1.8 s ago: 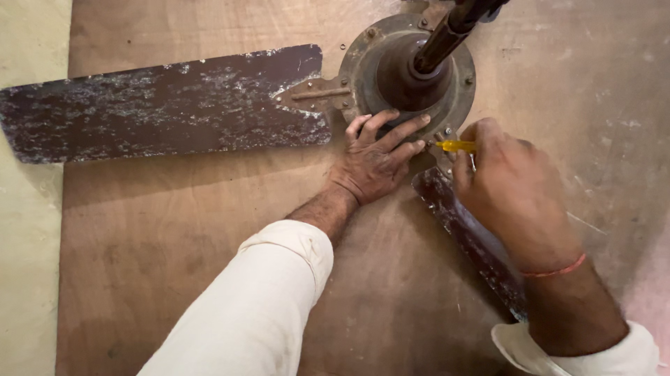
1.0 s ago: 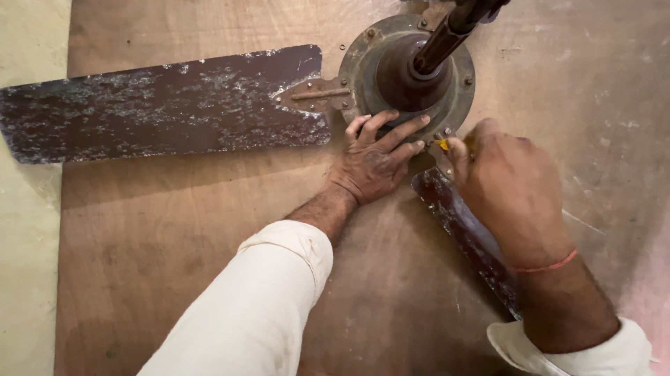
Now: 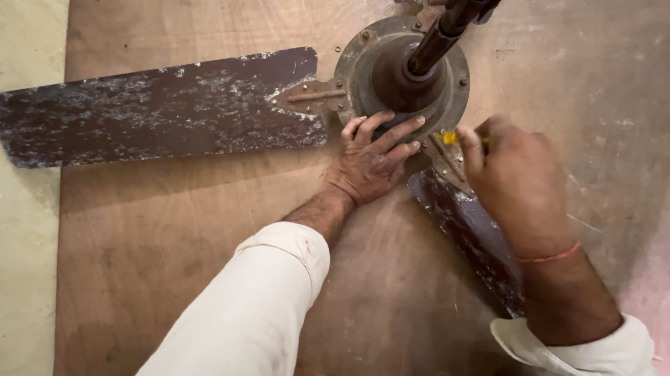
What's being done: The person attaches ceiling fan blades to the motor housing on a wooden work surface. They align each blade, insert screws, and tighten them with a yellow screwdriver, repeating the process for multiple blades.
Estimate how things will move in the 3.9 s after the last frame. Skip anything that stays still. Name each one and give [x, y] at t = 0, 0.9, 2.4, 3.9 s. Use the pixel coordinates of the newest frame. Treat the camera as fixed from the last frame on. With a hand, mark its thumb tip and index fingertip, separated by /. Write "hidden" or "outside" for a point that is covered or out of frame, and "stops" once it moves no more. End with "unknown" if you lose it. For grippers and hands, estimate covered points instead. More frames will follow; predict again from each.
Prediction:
yellow screwdriver: [452, 138] [473, 113] [468, 132] [457, 217]
right hand: [465, 131]/[484, 134] [474, 119]/[484, 111] [467, 138]/[478, 125] [465, 218]/[475, 209]

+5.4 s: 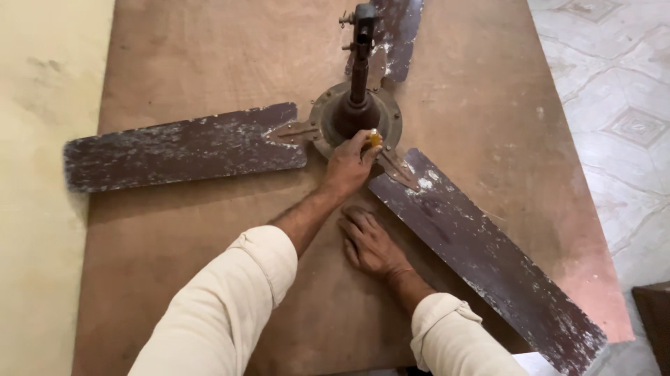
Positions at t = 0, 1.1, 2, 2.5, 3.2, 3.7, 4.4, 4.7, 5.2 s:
yellow screwdriver: [374, 140] [373, 129] [386, 141] [389, 140] [382, 135] [387, 135] [392, 129] stops
left hand: [380, 148]/[374, 135] [380, 139]/[377, 129] [391, 145]/[381, 139] [397, 149]/[387, 136] [387, 140]/[389, 129] [399, 145]/[383, 137] [390, 136]/[396, 118] [396, 137]/[387, 128] [391, 134]/[401, 112]
right hand: [347, 244]/[341, 220] [351, 232]/[347, 206] stops

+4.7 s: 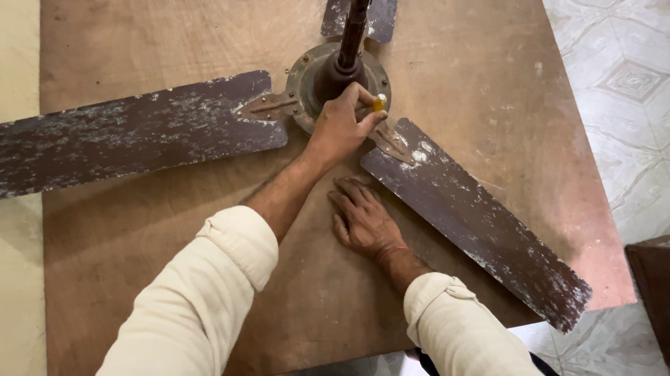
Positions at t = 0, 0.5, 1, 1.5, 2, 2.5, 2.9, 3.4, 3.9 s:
left hand: [381, 113]/[369, 102] [375, 110]/[385, 83] [380, 104]/[373, 89] [388, 113]/[382, 92] [374, 108]/[382, 86] [396, 106]/[372, 92] [382, 104]/[394, 81] [395, 106]/[380, 83] [377, 104]/[387, 84]

